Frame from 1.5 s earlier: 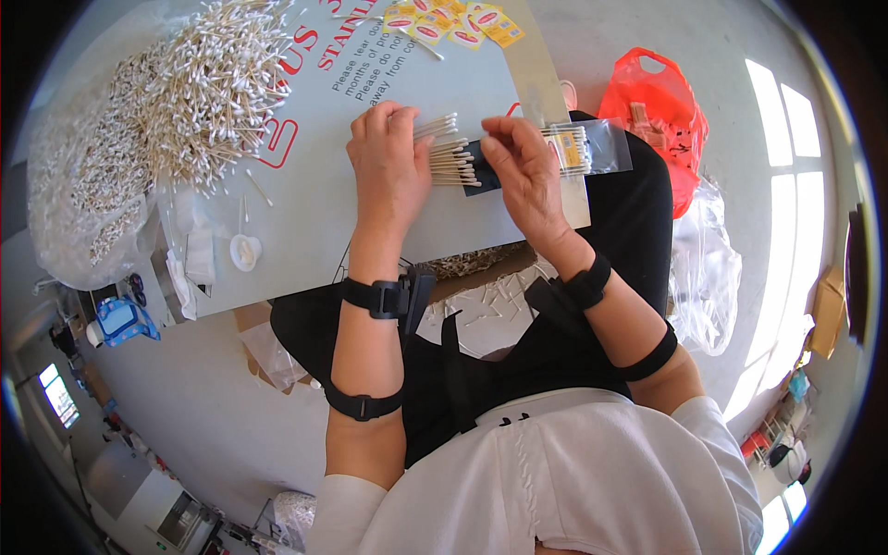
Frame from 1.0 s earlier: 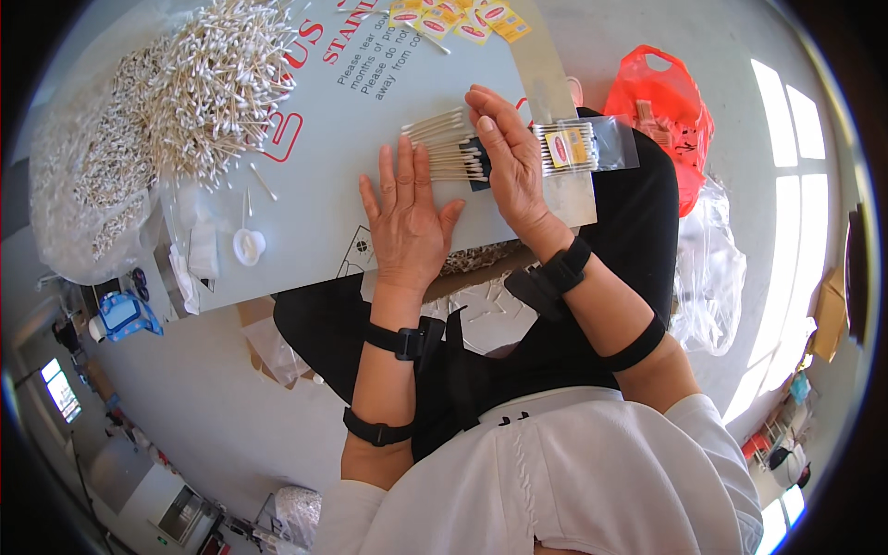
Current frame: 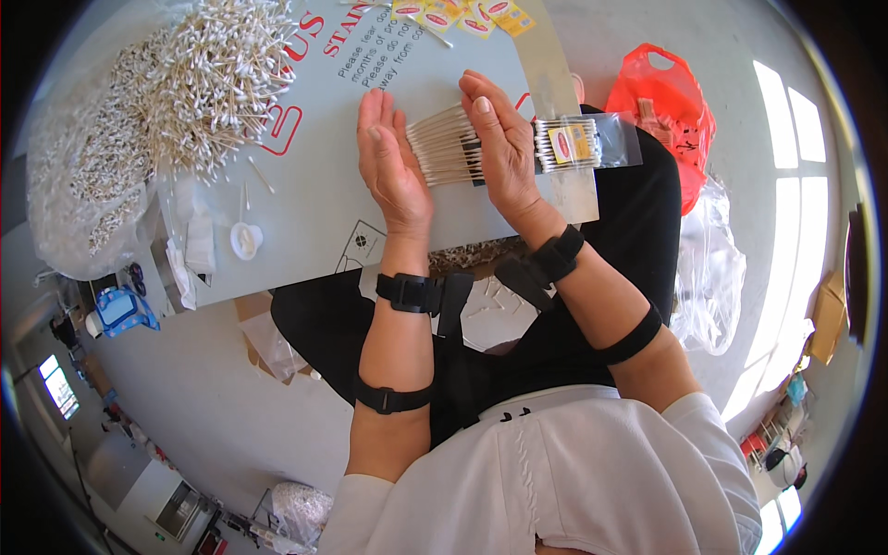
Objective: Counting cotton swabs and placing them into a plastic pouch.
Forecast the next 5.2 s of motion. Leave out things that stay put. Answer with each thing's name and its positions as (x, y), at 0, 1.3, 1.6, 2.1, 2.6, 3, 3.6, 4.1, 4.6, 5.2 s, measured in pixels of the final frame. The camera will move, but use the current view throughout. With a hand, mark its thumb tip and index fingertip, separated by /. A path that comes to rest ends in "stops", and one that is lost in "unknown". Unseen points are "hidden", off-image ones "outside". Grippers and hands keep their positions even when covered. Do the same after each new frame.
single cotton swab: hidden hidden (457, 181) (499, 269) hidden hidden hidden hidden hidden hidden
left hand: (368, 126)/(368, 91) (465, 190)/(432, 130) unknown
right hand: (481, 100)/(467, 78) (494, 167)/(496, 165) (492, 169)/(498, 164) (527, 256)/(536, 244) (511, 128)/(498, 112) (494, 108)/(476, 83) (497, 170)/(496, 167) (493, 160)/(491, 151) (492, 160)/(489, 148) (491, 155)/(487, 142)

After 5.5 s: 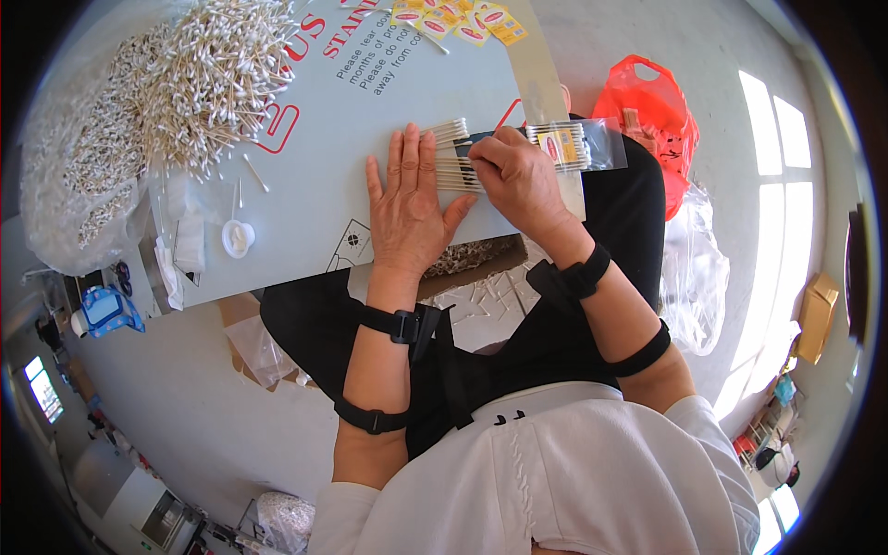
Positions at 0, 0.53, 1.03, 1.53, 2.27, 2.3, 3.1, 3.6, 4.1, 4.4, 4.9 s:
row of wooden cotton swabs: (448, 157) (449, 157) (451, 162) (451, 166) (457, 165) (460, 164) (484, 156) (488, 153) (506, 149) (520, 146) (525, 152)
single cotton swab: hidden (446, 125) (449, 128) (439, 118) (439, 95) stops
right hand: (478, 162)/(476, 158) (478, 153)/(475, 145) (476, 138)/(473, 127) (461, 108)/(462, 101) (486, 148)/(480, 116) (489, 147)/(483, 114) (512, 178)/(499, 130) (522, 171)/(522, 117) (540, 171)/(556, 115) (542, 169)/(557, 115) (588, 125)/(571, 117)

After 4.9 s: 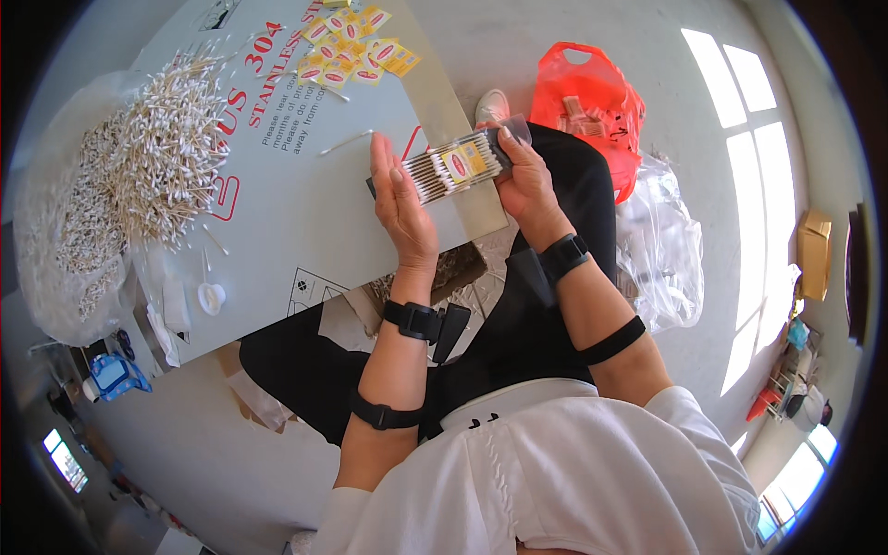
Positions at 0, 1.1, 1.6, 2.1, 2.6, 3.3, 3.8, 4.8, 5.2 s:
dark blue flat card: (377, 186) (391, 184) (404, 182) (402, 178) (401, 177) (400, 178) (389, 183) (406, 187) (414, 184)
single cotton swab: hidden (477, 202) (426, 199) (439, 196) (445, 193) (449, 192) (470, 181) hidden hidden
left hand: (393, 169)/(376, 134) (455, 207)/(457, 191) (401, 219)/(405, 210) (401, 222)/(408, 212) (406, 217)/(413, 212) (407, 218)/(414, 217) (444, 199)/(444, 196) (473, 151)/(450, 114) (230, 203)/(203, 201)
right hand: (502, 128)/(487, 124) (492, 128)/(485, 135) (492, 129)/(486, 135) (489, 130)/(484, 134) (490, 130)/(485, 134) (488, 131)/(482, 134) (490, 130)/(485, 135) (506, 128)/(498, 131) (500, 127)/(511, 101)

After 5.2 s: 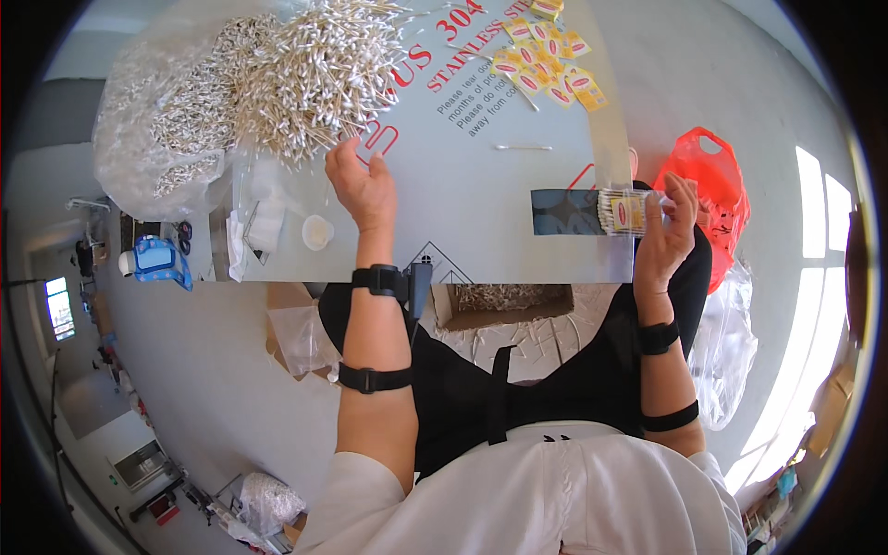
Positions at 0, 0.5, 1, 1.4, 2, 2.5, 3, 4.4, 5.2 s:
loose clump of cotton swabs: hidden (333, 79) (402, 149) (414, 155) (404, 159) stops
left hand: (377, 151)/(350, 136) (343, 84)/(321, 76) (397, 159)/(386, 156) (417, 186)/(391, 158) (415, 191)/(379, 166) (387, 143)/(397, 136) (385, 143)/(400, 149) (399, 141)/(402, 146) (383, 140)/(401, 147)
right hand: (655, 196)/(671, 178) (536, 218)/(530, 198) (514, 165)/(512, 146) (491, 124)/(491, 116) (417, 73)/(422, 70) (427, 95)/(424, 88) (393, 162)/(398, 160) (410, 164)/(418, 169) (421, 100)/(431, 108)

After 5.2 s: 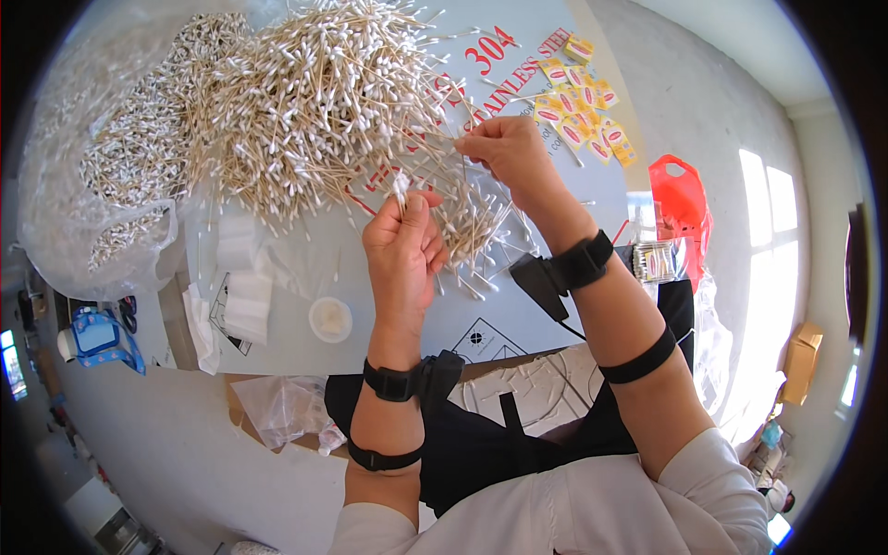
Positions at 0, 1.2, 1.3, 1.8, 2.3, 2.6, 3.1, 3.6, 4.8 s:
small bundle of aligned cotton swabs: (404, 193) (367, 210) (367, 206) (388, 204) (411, 202) (369, 211) (381, 216) (333, 219) (328, 220)
left hand: (420, 196)/(440, 205) (377, 194)/(400, 193) (382, 193)/(405, 194) (411, 190)/(429, 195) (436, 190)/(452, 189) (364, 191)/(389, 211) (389, 189)/(412, 212) (337, 193)/(359, 213) (343, 193)/(368, 196)
right hand: (453, 143)/(463, 153) (488, 179)/(489, 174) (482, 177)/(485, 173) (462, 191)/(471, 192) (450, 206)/(440, 192) (468, 179)/(485, 187) (439, 245)/(443, 243) (487, 236)/(485, 222) (445, 267)/(433, 261)

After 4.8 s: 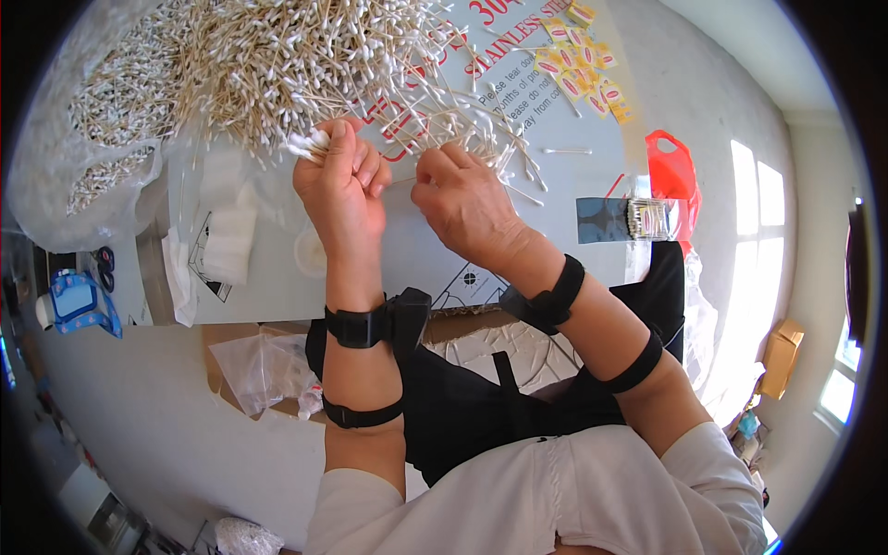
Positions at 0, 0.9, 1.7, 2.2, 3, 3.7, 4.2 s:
small bundle of aligned cotton swabs: (316, 147) (388, 146) (376, 146) (387, 142) (370, 149) (408, 146) (383, 145)
left hand: (335, 120)/(359, 124) (411, 128)/(431, 141) (402, 129)/(415, 159) (414, 133)/(429, 154) (393, 130)/(408, 138) (429, 143)/(435, 155) (404, 132)/(431, 148)
right hand: (434, 206)/(422, 199) (445, 30)/(448, 28) (381, 52)/(381, 39) (404, 53)/(407, 46) (423, 41)/(432, 47) (420, 104)/(426, 113) (464, 67)/(470, 74)

